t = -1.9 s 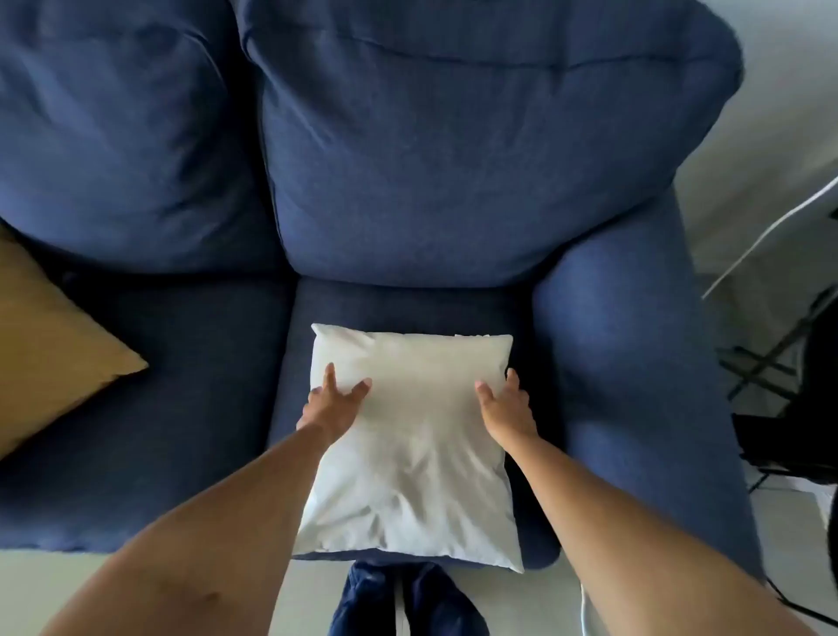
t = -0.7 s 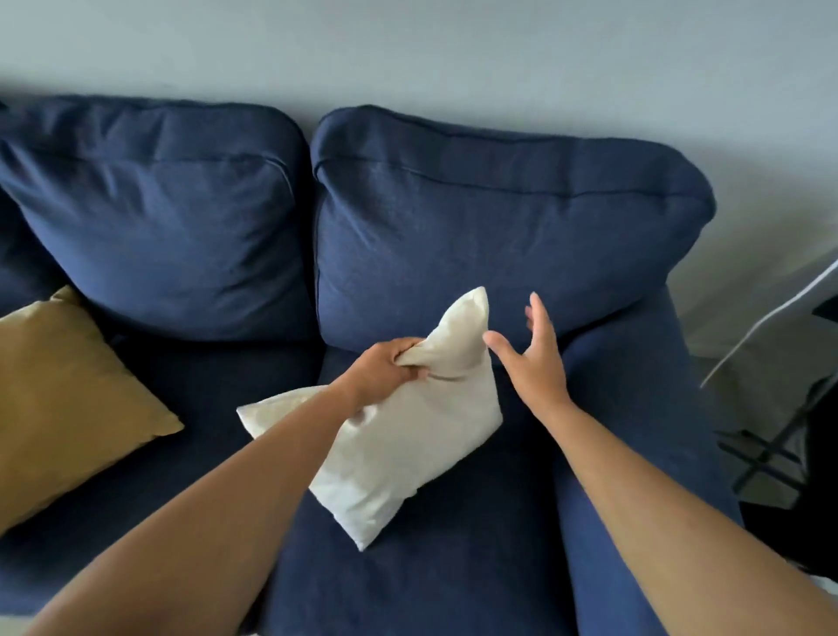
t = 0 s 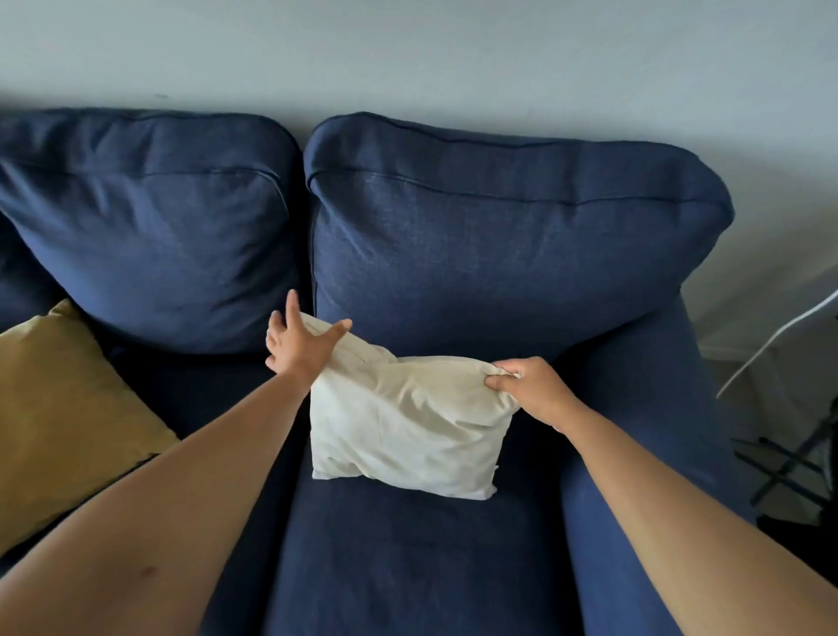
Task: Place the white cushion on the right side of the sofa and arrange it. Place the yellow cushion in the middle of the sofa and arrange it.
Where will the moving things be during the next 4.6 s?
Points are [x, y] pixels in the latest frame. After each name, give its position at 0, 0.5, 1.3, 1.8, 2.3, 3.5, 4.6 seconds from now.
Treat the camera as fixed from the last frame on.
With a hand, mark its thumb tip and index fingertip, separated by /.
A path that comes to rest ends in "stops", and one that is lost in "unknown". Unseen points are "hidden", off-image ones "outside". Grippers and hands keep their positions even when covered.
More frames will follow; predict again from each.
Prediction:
white cushion: [409, 417] [424, 392] [447, 366] [441, 367] stops
yellow cushion: [63, 413] [63, 413] [63, 413] [63, 413] [63, 413] [46, 441] [26, 337]
left hand: [349, 319]/[292, 292] [340, 300]/[344, 290] [372, 299]/[367, 301] [360, 301]/[344, 291] [263, 308]/[253, 287] outside outside
right hand: [486, 381]/[482, 384] [543, 335]/[523, 316] [553, 313]/[556, 320] [546, 316]/[563, 291] [446, 317]/[444, 288] outside outside

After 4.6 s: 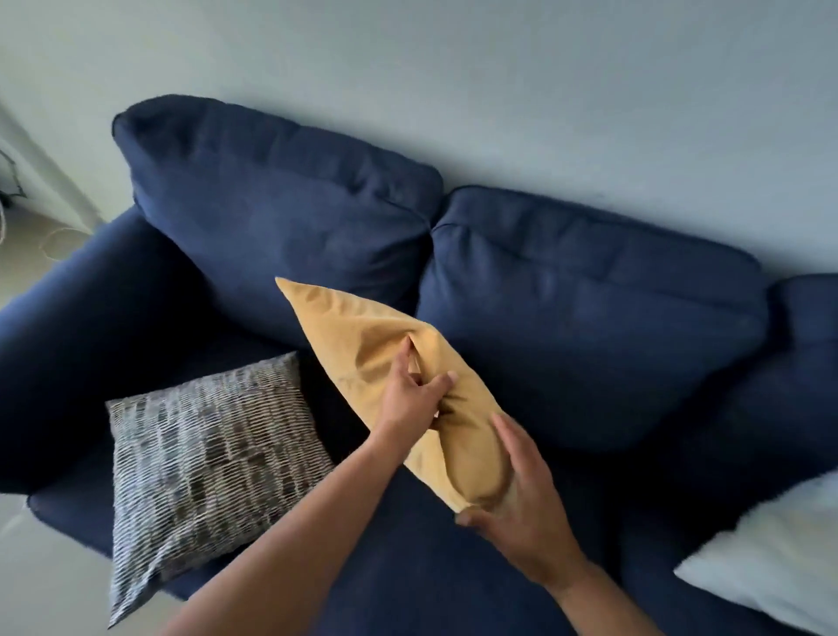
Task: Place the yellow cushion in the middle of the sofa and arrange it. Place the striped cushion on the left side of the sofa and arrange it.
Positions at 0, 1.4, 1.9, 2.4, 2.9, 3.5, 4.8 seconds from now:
yellow cushion: [406, 387] [547, 440] [567, 404] [567, 404] [575, 406] [548, 404] [345, 332]
striped cushion: [209, 469] [209, 469] [209, 469] [209, 469] [209, 469] [209, 469] [246, 476]
left hand: [453, 370]/[407, 335] [469, 360]/[446, 328] [449, 293]/[442, 308] [459, 312]/[457, 270] [517, 353]/[521, 309] [461, 353]/[459, 309] [152, 419]/[120, 414]
right hand: [454, 516]/[491, 414] [645, 416]/[668, 405] [722, 406]/[714, 400] [710, 388]/[702, 394] [676, 378]/[711, 346] [611, 406]/[634, 375] [264, 391]/[293, 399]

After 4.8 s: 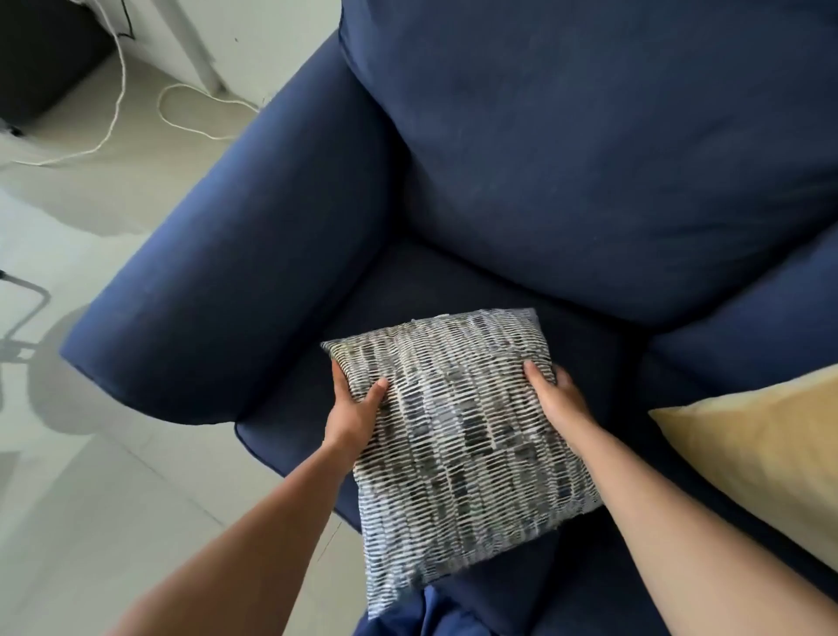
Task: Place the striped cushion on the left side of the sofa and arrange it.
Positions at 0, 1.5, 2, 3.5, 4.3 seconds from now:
striped cushion: [461, 443] [525, 197] [513, 237] [532, 216] [518, 219]
left hand: [384, 376]/[334, 358] [442, 100]/[439, 39] [427, 103]/[433, 54] [491, 117]/[494, 61] [452, 109]/[451, 94]
right hand: [523, 359]/[537, 366] [712, 215]/[707, 237] [721, 242]/[708, 261] [640, 199]/[684, 163] [657, 207]/[663, 201]

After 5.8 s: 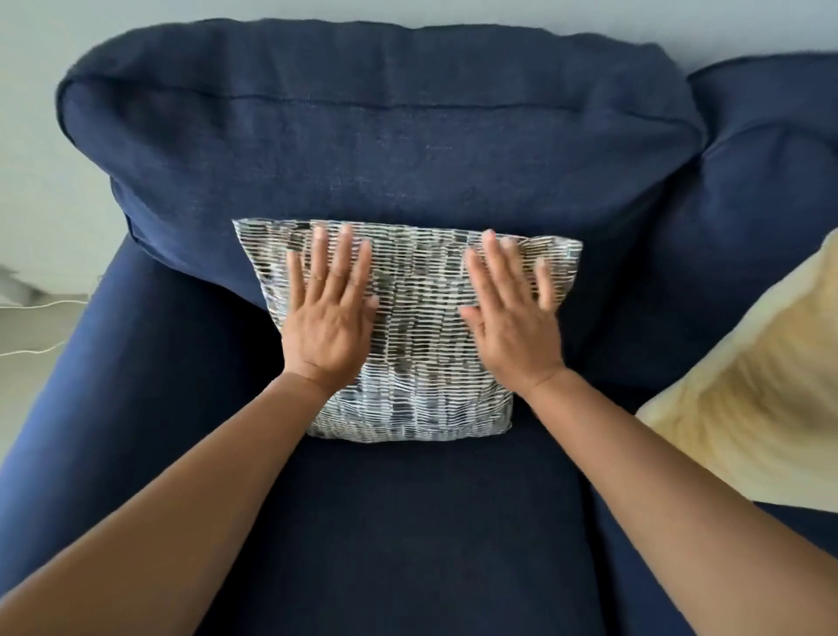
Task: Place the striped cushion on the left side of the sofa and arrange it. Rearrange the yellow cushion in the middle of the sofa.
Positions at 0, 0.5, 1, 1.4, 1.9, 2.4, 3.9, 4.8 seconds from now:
yellow cushion: [773, 400] [773, 400] [773, 400] [806, 360] [779, 353] [760, 350] [731, 348] [720, 357]
left hand: [370, 293]/[361, 240] [355, 328]/[336, 274] [830, 396]/[764, 312] outside/[778, 208] outside outside outside outside
right hand: [465, 303]/[476, 249] [568, 330]/[580, 291] outside outside outside outside outside outside

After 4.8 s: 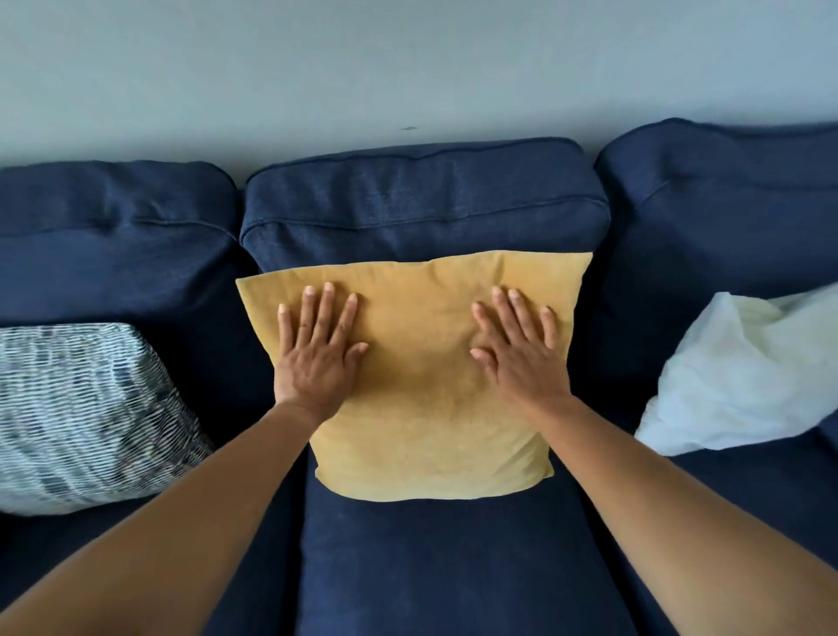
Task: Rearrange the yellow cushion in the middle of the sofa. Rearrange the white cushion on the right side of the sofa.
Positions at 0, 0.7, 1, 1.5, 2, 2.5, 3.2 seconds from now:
white cushion: [746, 374] [746, 374] [763, 368] [760, 356] [759, 362] [758, 371] [740, 367]
yellow cushion: [426, 374] [344, 380] stops
left hand: [362, 341]/[346, 297] [728, 340]/[701, 298] [733, 326]/[690, 295] [726, 292]/[714, 323] [755, 329]/[724, 328] [735, 311]/[680, 305] [749, 345]/[725, 305]
right hand: [478, 347]/[484, 302] [837, 321]/[836, 288] outside outside outside outside [832, 323]/outside

